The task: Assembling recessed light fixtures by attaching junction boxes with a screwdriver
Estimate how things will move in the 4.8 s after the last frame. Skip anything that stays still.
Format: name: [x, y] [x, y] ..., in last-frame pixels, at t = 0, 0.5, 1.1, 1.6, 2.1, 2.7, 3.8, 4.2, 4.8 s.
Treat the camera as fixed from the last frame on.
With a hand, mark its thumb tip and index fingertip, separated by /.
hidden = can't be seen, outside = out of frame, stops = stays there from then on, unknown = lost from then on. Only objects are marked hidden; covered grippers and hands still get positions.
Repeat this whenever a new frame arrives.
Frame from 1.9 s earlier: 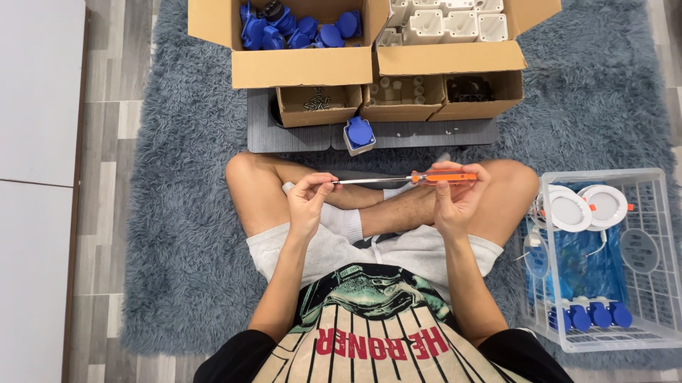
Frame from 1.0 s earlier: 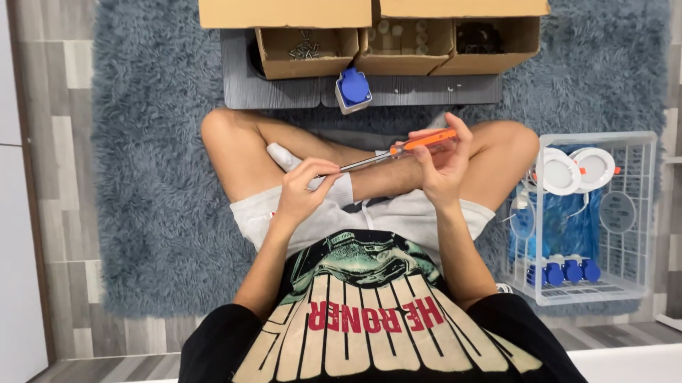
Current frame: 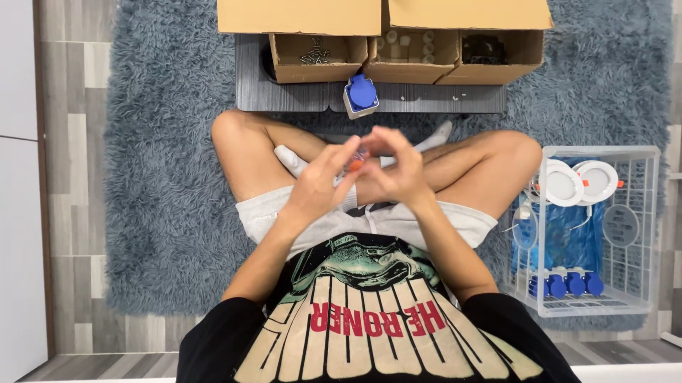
orange-handled screwdriver: [356, 162] [308, 97] [340, 76] [362, 66] [367, 78] [364, 82] [366, 77] stops
small metal screw: [344, 146] [346, 126] [358, 109] hidden hidden hidden hidden hidden hidden
left hand: [360, 169]/[360, 137] [326, 107]/[276, 69] [358, 85]/[323, 45] [384, 69]/[368, 37] [394, 94]/[387, 52] [387, 84]/[384, 56] [370, 77]/[384, 49] stops
right hand: [359, 162]/[372, 126] [350, 121]/[361, 87] stops

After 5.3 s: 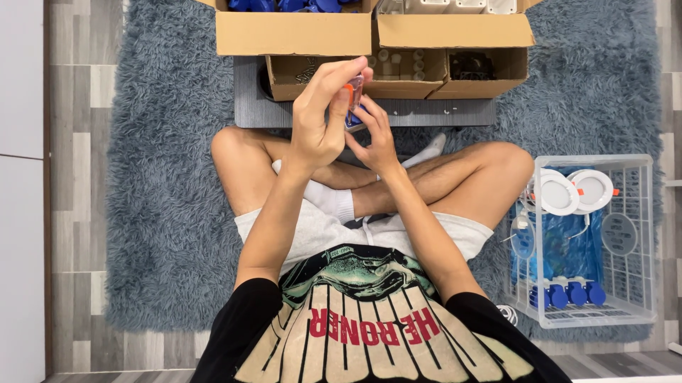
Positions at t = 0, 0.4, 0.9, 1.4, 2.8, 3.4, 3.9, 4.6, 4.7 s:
left hand: [352, 90]/[363, 64] [360, 91]/[365, 63] [366, 96]/[370, 67] [364, 98]/[372, 72] [370, 103]/[373, 75] [363, 101]/[373, 72] [372, 103]/[375, 70] [367, 103]/[370, 71] [377, 105]/[368, 74]

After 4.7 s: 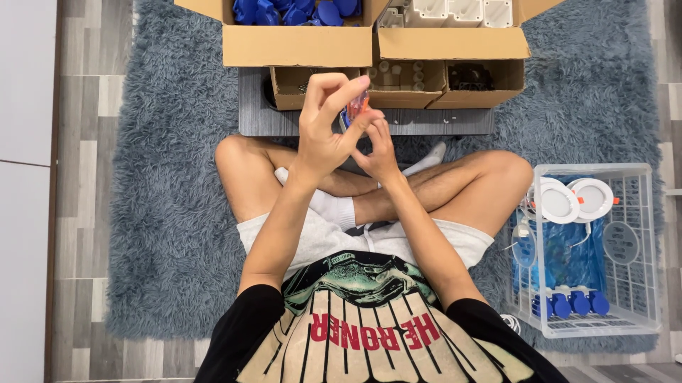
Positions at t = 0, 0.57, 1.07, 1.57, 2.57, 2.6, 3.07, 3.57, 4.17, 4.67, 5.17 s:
left hand: [376, 112]/[368, 82] [377, 109]/[369, 76] [377, 116]/[370, 78] [366, 111]/[369, 77] [352, 110]/[371, 80] [353, 111]/[370, 80] [352, 110]/[369, 82] [351, 109]/[367, 80] [362, 113]/[371, 84] [370, 116]/[366, 83] [370, 123]/[363, 74]

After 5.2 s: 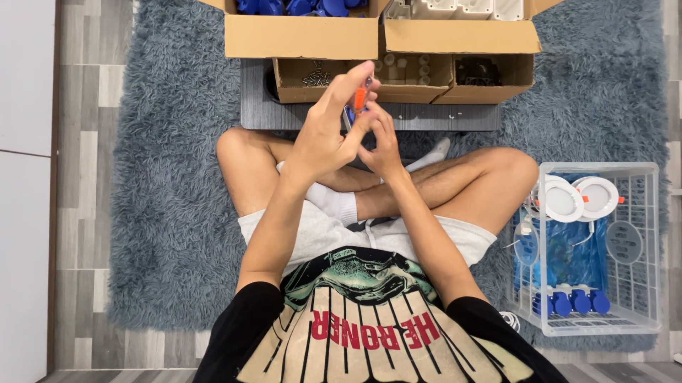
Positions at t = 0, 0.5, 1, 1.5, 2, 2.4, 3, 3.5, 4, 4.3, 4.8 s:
orange-handled screwdriver: [360, 101] [276, 71] [313, 71] [288, 86] [296, 158] [300, 172] [295, 171] [293, 163] [271, 110] [287, 93] [336, 62]
small metal screw: hidden hidden hidden [331, 73] [384, 153] [375, 168] [372, 170] [366, 169] [334, 119] [340, 110] hidden
left hand: [375, 117]/[370, 67] [290, 73]/[237, 46] [325, 72]/[300, 57] [298, 89]/[248, 79] [299, 159]/[219, 146] [305, 177]/[234, 158] [299, 176]/[228, 156] [298, 167]/[222, 147] [282, 112]/[212, 87] [303, 97]/[242, 63] [353, 74]/[324, 18]
right hand: [353, 136]/[360, 113] [347, 138]/[356, 113] [348, 137]/[357, 113] [345, 135]/[356, 111] [386, 150]/[372, 133] [382, 166]/[371, 158] [379, 170]/[377, 164] [371, 168]/[371, 148] [345, 133]/[352, 121] [348, 134]/[350, 134] [348, 134]/[352, 136]

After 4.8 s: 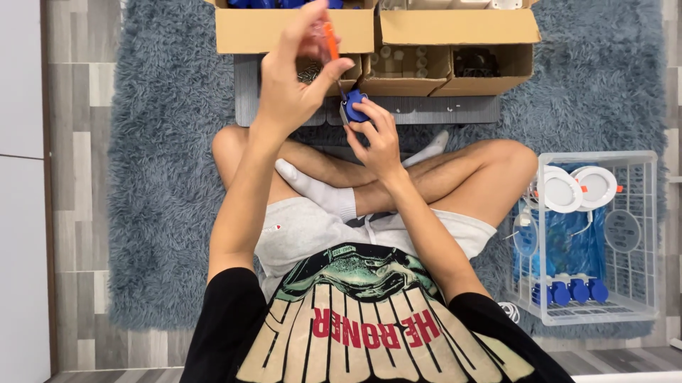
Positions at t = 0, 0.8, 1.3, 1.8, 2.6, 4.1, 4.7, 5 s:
orange-handled screwdriver: [334, 53] [344, 54] [342, 57] [342, 56] [343, 55] [345, 56] [345, 49] [349, 52]
left hand: [352, 65]/[320, 7] [340, 29]/outside [331, 25]/outside [335, 29]/outside [336, 26]/outside [339, 35]/outside [368, 50]/[351, 8] [350, 44]/[351, 7]

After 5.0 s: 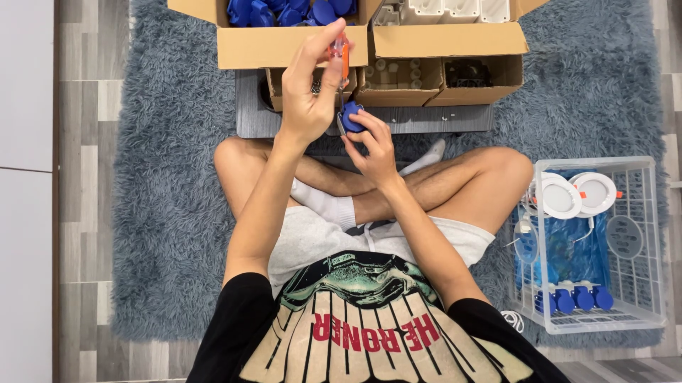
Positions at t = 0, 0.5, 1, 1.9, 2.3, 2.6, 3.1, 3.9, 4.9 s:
left hand: [343, 60]/[342, 26] [347, 62]/[345, 29] [356, 65]/[342, 31] [348, 61]/[341, 27] [352, 63]/[339, 27] [349, 64]/[340, 26] [355, 66]/[343, 29] [339, 63]/[341, 29] [358, 69]/[342, 33]

